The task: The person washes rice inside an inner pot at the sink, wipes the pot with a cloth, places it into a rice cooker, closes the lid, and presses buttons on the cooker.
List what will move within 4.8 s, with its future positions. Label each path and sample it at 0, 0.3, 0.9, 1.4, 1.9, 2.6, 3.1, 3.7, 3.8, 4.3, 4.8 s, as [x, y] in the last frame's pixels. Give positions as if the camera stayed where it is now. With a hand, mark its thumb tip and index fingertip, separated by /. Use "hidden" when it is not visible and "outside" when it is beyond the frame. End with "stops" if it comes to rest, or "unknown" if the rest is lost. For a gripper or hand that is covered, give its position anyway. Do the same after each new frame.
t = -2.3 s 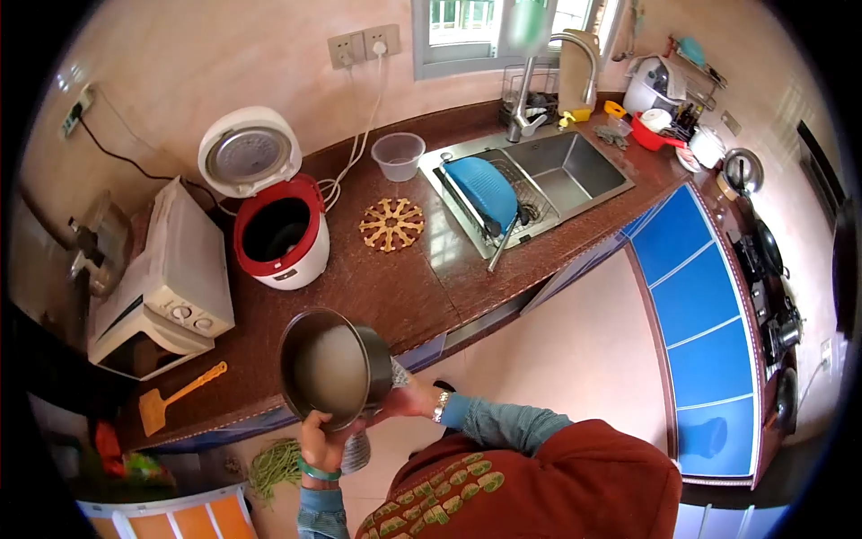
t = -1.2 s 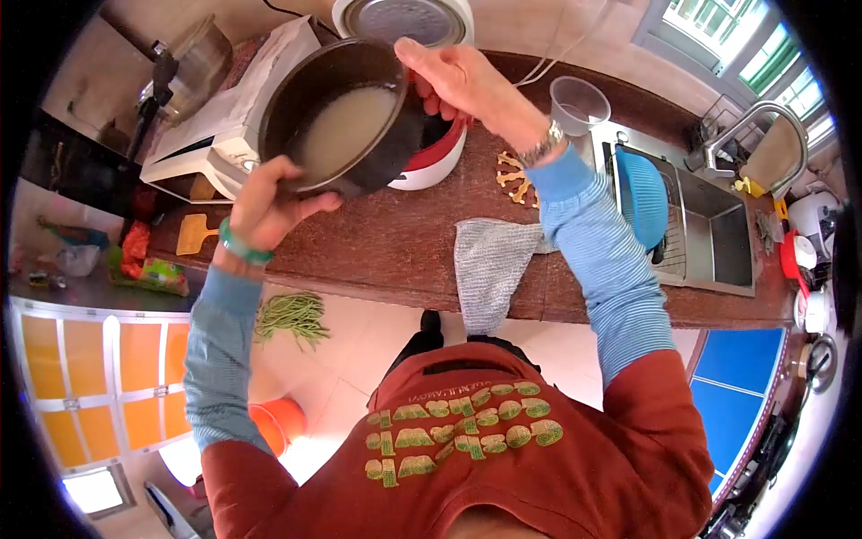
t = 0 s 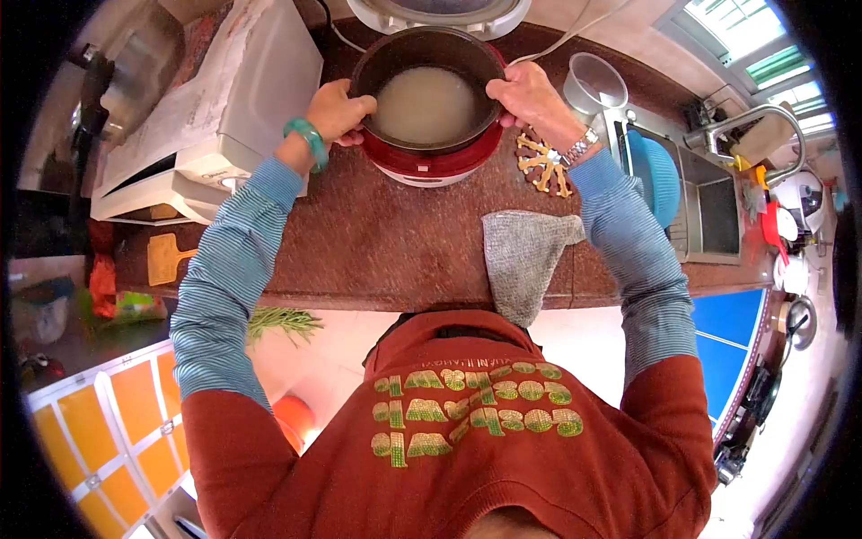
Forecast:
dark inner pot with rice: [427, 92] [427, 99] [427, 106] [419, 111] [419, 111] [427, 106] [426, 106] [430, 95] [433, 86] [584, 118] [721, 183]
left hand: [375, 104]/[366, 105] [373, 107]/[354, 117] [372, 114]/[347, 112] [342, 194]/[336, 205] [329, 239]/[327, 250] [366, 104]/[343, 114] [378, 105]/[353, 105] [373, 90]/[357, 97] [383, 72]/[364, 82] [518, 66]/[517, 65] [704, 128]/[702, 128]
right hand: [491, 86]/[498, 102] [484, 93]/[497, 108] [484, 100]/[506, 100] [418, 113]/[396, 109] [456, 110]/[436, 111] [472, 84]/[475, 83] [460, 86]/[461, 75] [494, 79]/[507, 74] [505, 76]/[519, 70] [653, 144]/[653, 137] [747, 225]/[738, 224]

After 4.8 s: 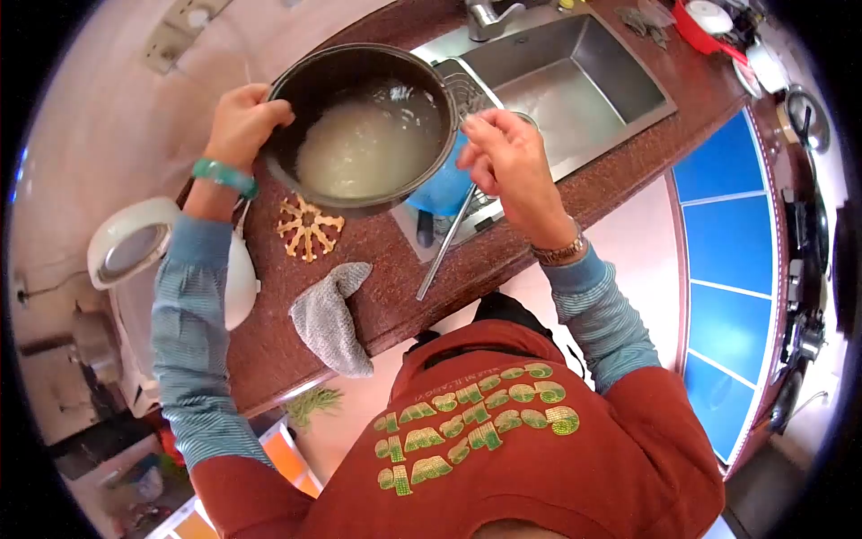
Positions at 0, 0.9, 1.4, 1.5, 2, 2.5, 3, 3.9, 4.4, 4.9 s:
dark inner pot with rice: [361, 129] [519, 66] [515, 66] [511, 68] [497, 79] [426, 119] [279, 342] [239, 386] [222, 370] [169, 332]
gray cloth: [327, 317] [327, 317] [327, 317] [327, 317] [327, 317] [327, 317] [289, 314] [207, 306] [295, 374] [327, 322]
left hand: [283, 112]/[278, 117] [486, 22]/[474, 19] [481, 20]/[473, 18] [482, 22]/[474, 19] [440, 52]/[437, 54] [355, 114]/[349, 121] [236, 345]/[233, 346] [211, 408]/[208, 396] [195, 390]/[194, 388] [151, 364]/[150, 369]
right hand: [467, 123]/[463, 134] [558, 111]/[552, 125] [557, 106]/[553, 121] [550, 111]/[547, 126] [591, 96]/[580, 108] [585, 114]/[569, 110] [346, 353]/[336, 342] [215, 357]/[197, 344] [250, 349]/[236, 370] [299, 347]/[288, 332]

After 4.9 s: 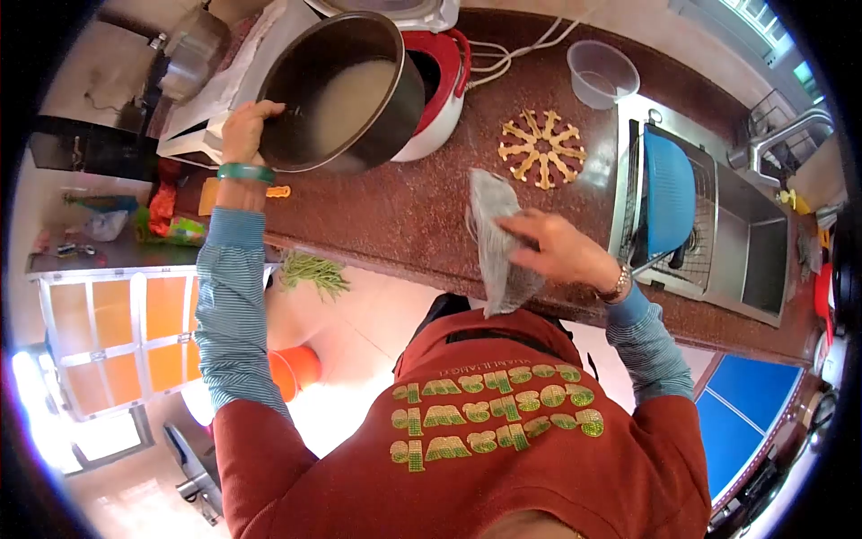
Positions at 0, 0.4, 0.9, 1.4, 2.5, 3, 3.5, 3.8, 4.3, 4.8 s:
dark inner pot with rice: [339, 94] [350, 70] [376, 73] [386, 87] stops
gray cloth: [501, 243] [504, 230] [504, 230] [504, 230] [508, 234] [496, 148] outside [427, 12] outside [493, 176]
red and white rice cooker lid: [391, 9] [391, 9] [391, 9] [391, 9] [387, 2] [377, 7] outside outside outside outside
left hand: [276, 104]/[269, 107] [308, 65]/[298, 68] [335, 73]/[330, 79] [348, 90]/[344, 93] outside outside outside stops
right hand: [513, 249]/[504, 225] [392, 48]/[414, 79] [426, 69]/[445, 83] [434, 88]/[456, 94] [498, 236]/[494, 219] [541, 111]/[535, 106] [383, 23]/outside [380, 30]/[370, 15] [401, 19]/[409, 19] [465, 132]/[452, 128]

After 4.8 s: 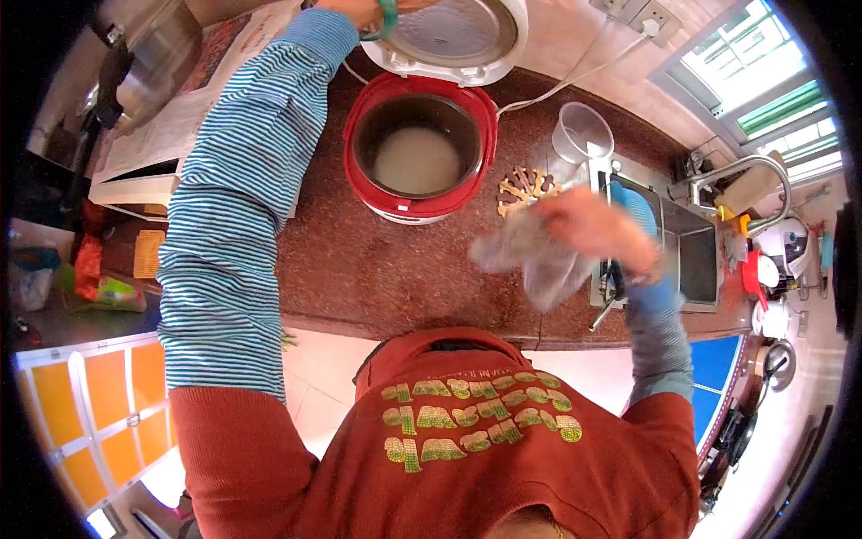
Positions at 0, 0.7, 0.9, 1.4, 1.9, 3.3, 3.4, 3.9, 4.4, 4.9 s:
gray cloth: [539, 249] [514, 282] [514, 283] [514, 281] [514, 281] [514, 281] [514, 281] [537, 286] [525, 277] [512, 284]
red and white rice cooker lid: [447, 35] [426, 112] [423, 127] stops
left hand: outside [426, 179]/[427, 137] [420, 205]/[418, 170] [425, 224]/[415, 192] [414, 233]/[403, 196] [407, 292]/[398, 301] [445, 290]/[434, 292] [518, 286]/[525, 272] [526, 251]/[549, 252] [498, 255]/[515, 254]
right hand: [553, 223]/[533, 215] [533, 272]/[530, 249] [528, 272]/[524, 252] [522, 146]/[502, 155] [559, 121]/[545, 128] [636, 73]/[652, 64] [624, 113]/[624, 102] [579, 252]/[567, 249] [541, 259]/[544, 246] [528, 248]/[524, 226]

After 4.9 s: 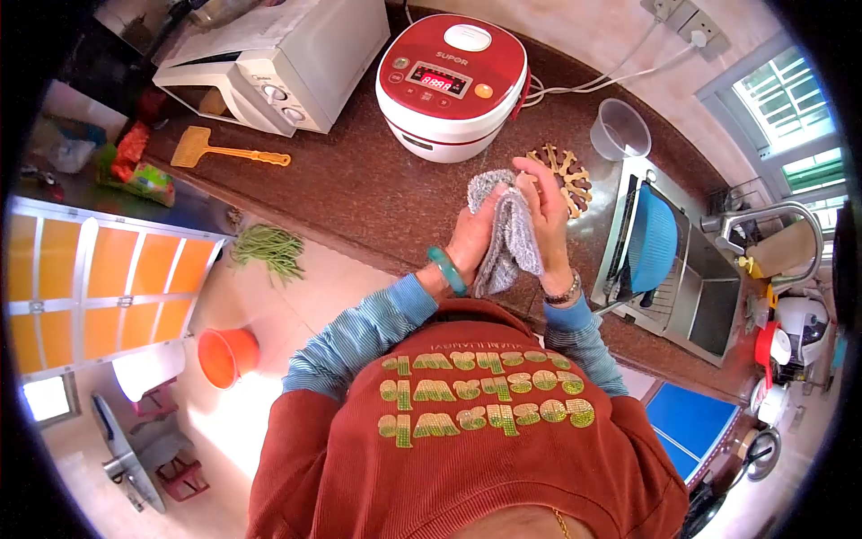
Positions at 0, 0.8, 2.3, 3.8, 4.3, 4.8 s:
gray cloth: [505, 229] [460, 194] [108, 36] hidden hidden hidden
round wooden trivet: [558, 182] [558, 182] [558, 182] [560, 182] [575, 192] [575, 191]
left hand: [492, 184]/[512, 195] [441, 156]/[479, 163] unknown
right hand: [521, 180]/[523, 163] [495, 286]/[493, 222] [453, 223]/[452, 224] [529, 205]/[541, 186] [557, 216]/[564, 192] [613, 148]/[619, 145]

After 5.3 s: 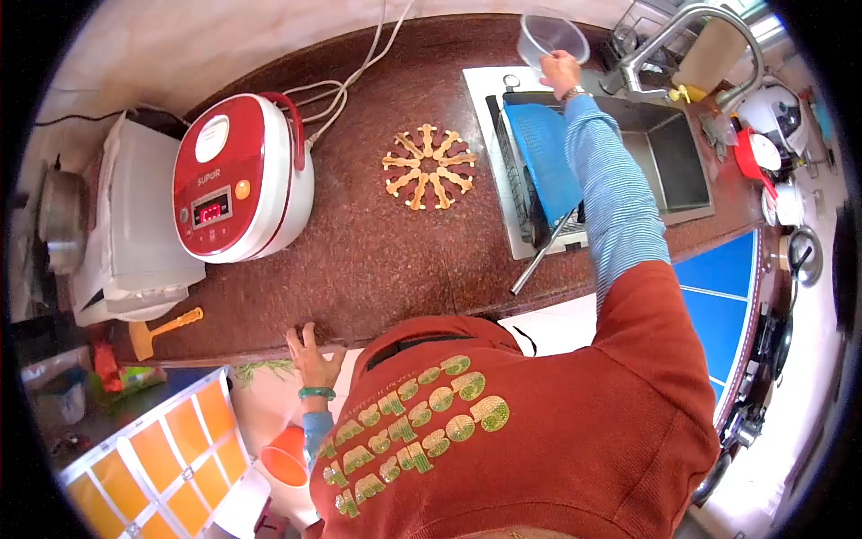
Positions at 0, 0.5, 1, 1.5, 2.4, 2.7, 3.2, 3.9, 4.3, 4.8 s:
left hand: [338, 350]/[311, 325] [336, 346]/[309, 323] [277, 317]/[273, 325] [277, 319]/[271, 328] [273, 321]/[269, 329] [272, 324]/[267, 332] [282, 324]/[278, 326] [566, 392]/[555, 395] [600, 377]/[591, 377] [668, 322]/[669, 317]
right hand: [542, 57]/[545, 54] [566, 44]/[571, 41] [352, 230]/[348, 199] [284, 298]/[254, 266] [272, 240]/[233, 202] [264, 245]/[225, 207] [382, 378]/[387, 369] [544, 409]/[550, 407] [570, 410]/[572, 404] [656, 380]/[654, 376]

